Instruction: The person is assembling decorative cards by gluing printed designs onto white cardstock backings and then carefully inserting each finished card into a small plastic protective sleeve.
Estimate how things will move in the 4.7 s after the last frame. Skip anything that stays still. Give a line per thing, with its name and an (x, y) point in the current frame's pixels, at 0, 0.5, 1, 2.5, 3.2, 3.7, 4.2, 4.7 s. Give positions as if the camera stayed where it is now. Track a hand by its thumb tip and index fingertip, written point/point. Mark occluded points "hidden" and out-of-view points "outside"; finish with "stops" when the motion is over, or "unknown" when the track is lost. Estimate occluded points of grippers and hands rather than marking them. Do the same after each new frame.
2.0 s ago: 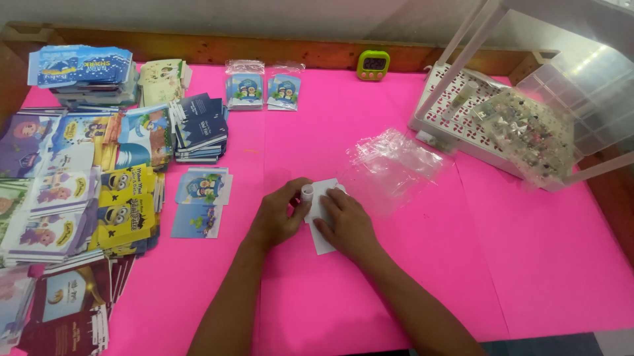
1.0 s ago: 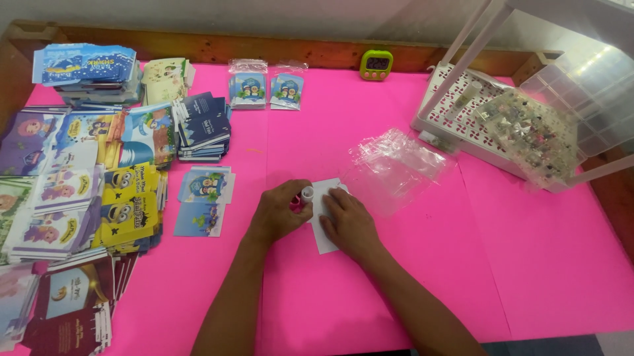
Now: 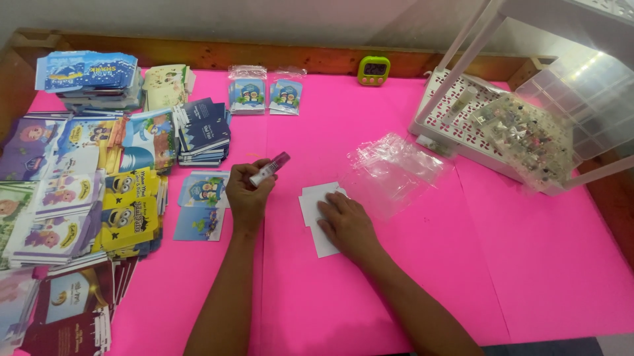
purple glue stick: (269, 169) (262, 159) (265, 168) (290, 169) stops
left hand: (272, 178)/(256, 173) (262, 169)/(246, 150) (282, 174)/(270, 160) (284, 208)/(277, 150) (302, 214)/(284, 156) (304, 209)/(277, 154) (308, 225)/(277, 162) (309, 226)/(281, 178)
right hand: (322, 220)/(320, 204) (315, 227)/(313, 207) (314, 226)/(318, 189) (311, 227)/(318, 181) (311, 227)/(317, 182) (312, 227)/(318, 181) (312, 229)/(320, 181) (315, 226)/(320, 203)

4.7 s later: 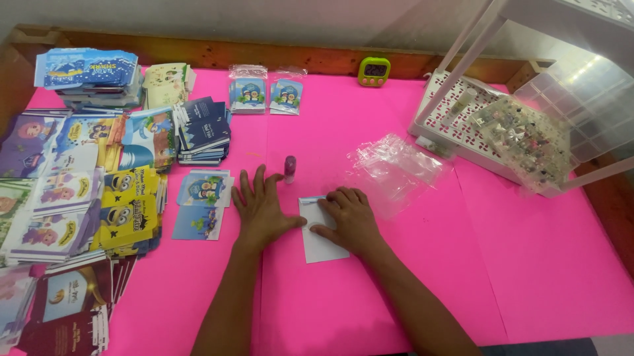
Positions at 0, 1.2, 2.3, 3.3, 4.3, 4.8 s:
blue cartoon card with white reverse: (324, 228) (324, 229) (324, 228) (324, 222) (321, 210) (322, 212)
left hand: (309, 226)/(281, 178) (297, 222)/(304, 205) (299, 248)/(301, 203) (303, 254)/(303, 200) (305, 215)/(299, 194) (309, 207)/(297, 198)
right hand: (314, 226)/(319, 203) (330, 250)/(324, 211) (328, 217)/(326, 209) (327, 248)/(322, 213) (335, 212)/(330, 185) (326, 219)/(327, 188)

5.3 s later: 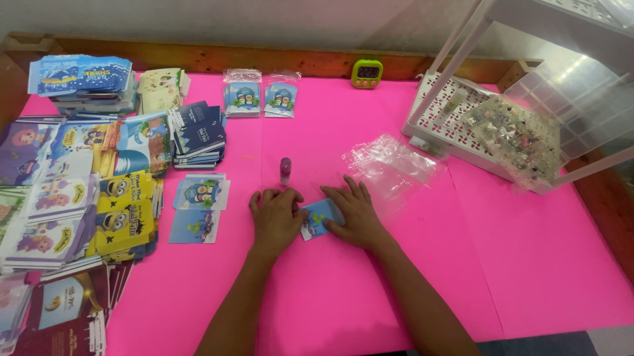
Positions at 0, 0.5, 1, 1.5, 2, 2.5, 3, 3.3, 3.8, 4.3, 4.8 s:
blue cartoon card with white reverse: (320, 219) (320, 217) (330, 197) (330, 202) (322, 197) (315, 195) (317, 200) (316, 200) (316, 200) (316, 197) (320, 200)
clear plastic sleeve: hidden hidden hidden hidden hidden hidden hidden (369, 181) (358, 179) (328, 193) (323, 203)
left hand: (300, 214)/(299, 203) (312, 214)/(306, 208) (332, 207)/(324, 211) (311, 195)/(308, 183) (308, 189)/(310, 195) (301, 197)/(302, 182) (306, 201)/(314, 197) (306, 201)/(315, 197) (306, 202)/(315, 199) (305, 198)/(315, 194) (318, 196)/(318, 202)
right hand: (323, 223)/(322, 189) (323, 214)/(325, 183) (331, 206)/(329, 217) (336, 203)/(324, 200) (328, 203)/(326, 200) (364, 192)/(371, 185) (357, 194)/(362, 190) (360, 190)/(362, 190) (347, 191)/(343, 190) (342, 215)/(333, 216) (335, 204)/(330, 205)

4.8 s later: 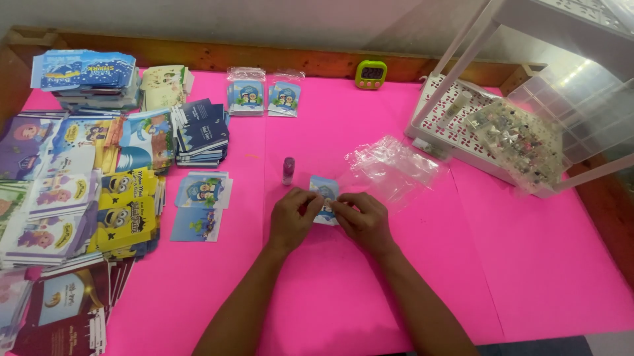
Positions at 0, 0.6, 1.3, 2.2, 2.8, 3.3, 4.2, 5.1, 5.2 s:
blue cartoon card with white reverse: (324, 200) (331, 205) (323, 171) (335, 184) (334, 181) (333, 184) (328, 192) (328, 201) (327, 204)
clear plastic sleeve: (327, 203) (336, 214) (347, 237) (350, 232) (348, 237) (351, 234) (351, 241) (348, 235) (348, 235)
left hand: (321, 196)/(321, 202) (326, 207)/(327, 208) (315, 201)/(319, 177) (321, 205)/(328, 189) (324, 206)/(330, 187) (319, 202)/(327, 190) (313, 200)/(307, 173) (328, 214)/(312, 172) (326, 214)/(311, 174)
right hand: (339, 204)/(333, 205) (336, 208)/(334, 199) (340, 214)/(341, 209) (340, 208)/(344, 196) (339, 211)/(344, 207) (338, 206)/(344, 197) (336, 212)/(342, 205) (337, 216)/(340, 207) (336, 218)/(340, 208)

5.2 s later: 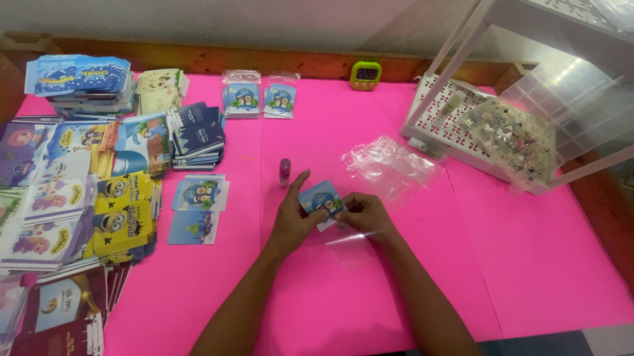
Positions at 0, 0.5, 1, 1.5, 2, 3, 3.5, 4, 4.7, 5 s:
blue cartoon card with white reverse: (323, 205) (324, 208) (325, 204) (333, 219) (332, 214) (338, 221) (337, 220) (337, 220) (340, 236) (341, 222)
clear plastic sleeve: (345, 235) (342, 233) (345, 235) (338, 229) (339, 227) (336, 219) (335, 216) (335, 216) (338, 231) (340, 217)
left hand: (322, 215)/(307, 175) (323, 217)/(307, 175) (325, 213)/(310, 175) (330, 213)/(329, 196) (322, 208)/(318, 190) (324, 205)/(322, 204) (324, 206)/(324, 199) (324, 206)/(325, 198) (331, 218)/(334, 210) (329, 215)/(321, 183)
right hand: (332, 219)/(336, 209) (332, 220)/(336, 207) (333, 228)/(331, 210) (329, 223)/(330, 213) (334, 230)/(331, 213) (333, 229)/(331, 213) (334, 228)/(331, 215) (336, 218)/(333, 210) (335, 211)/(334, 207) (347, 196)/(346, 194)

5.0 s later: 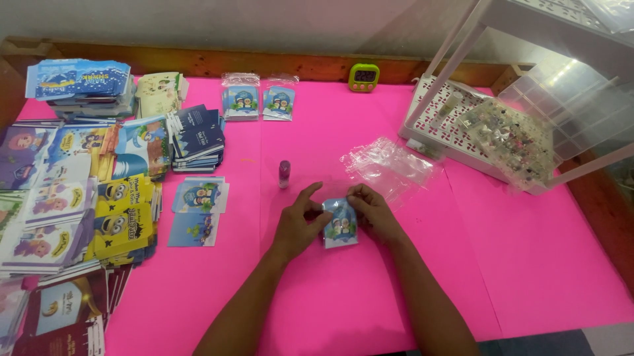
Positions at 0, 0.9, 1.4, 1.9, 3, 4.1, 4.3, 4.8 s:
blue cartoon card with white reverse: (340, 222) (309, 182) (242, 159) (253, 127) (244, 98) stops
clear plastic sleeve: (339, 218) (309, 176) (241, 154) (252, 122) (244, 94) stops
left hand: (328, 216)/(320, 185) (296, 197)/(288, 188) (233, 175)/(233, 164) (240, 144)/(244, 128) (269, 111)/(263, 112) (290, 118)/(279, 99) (288, 117)/(275, 95) (255, 139)/(253, 121)
right hand: (345, 197)/(345, 195) (344, 205)/(342, 200) (337, 211)/(335, 204) (341, 208)/(338, 204) (341, 208)/(337, 205) (341, 209)/(337, 205) (341, 209)/(337, 204) (340, 201)/(336, 197)

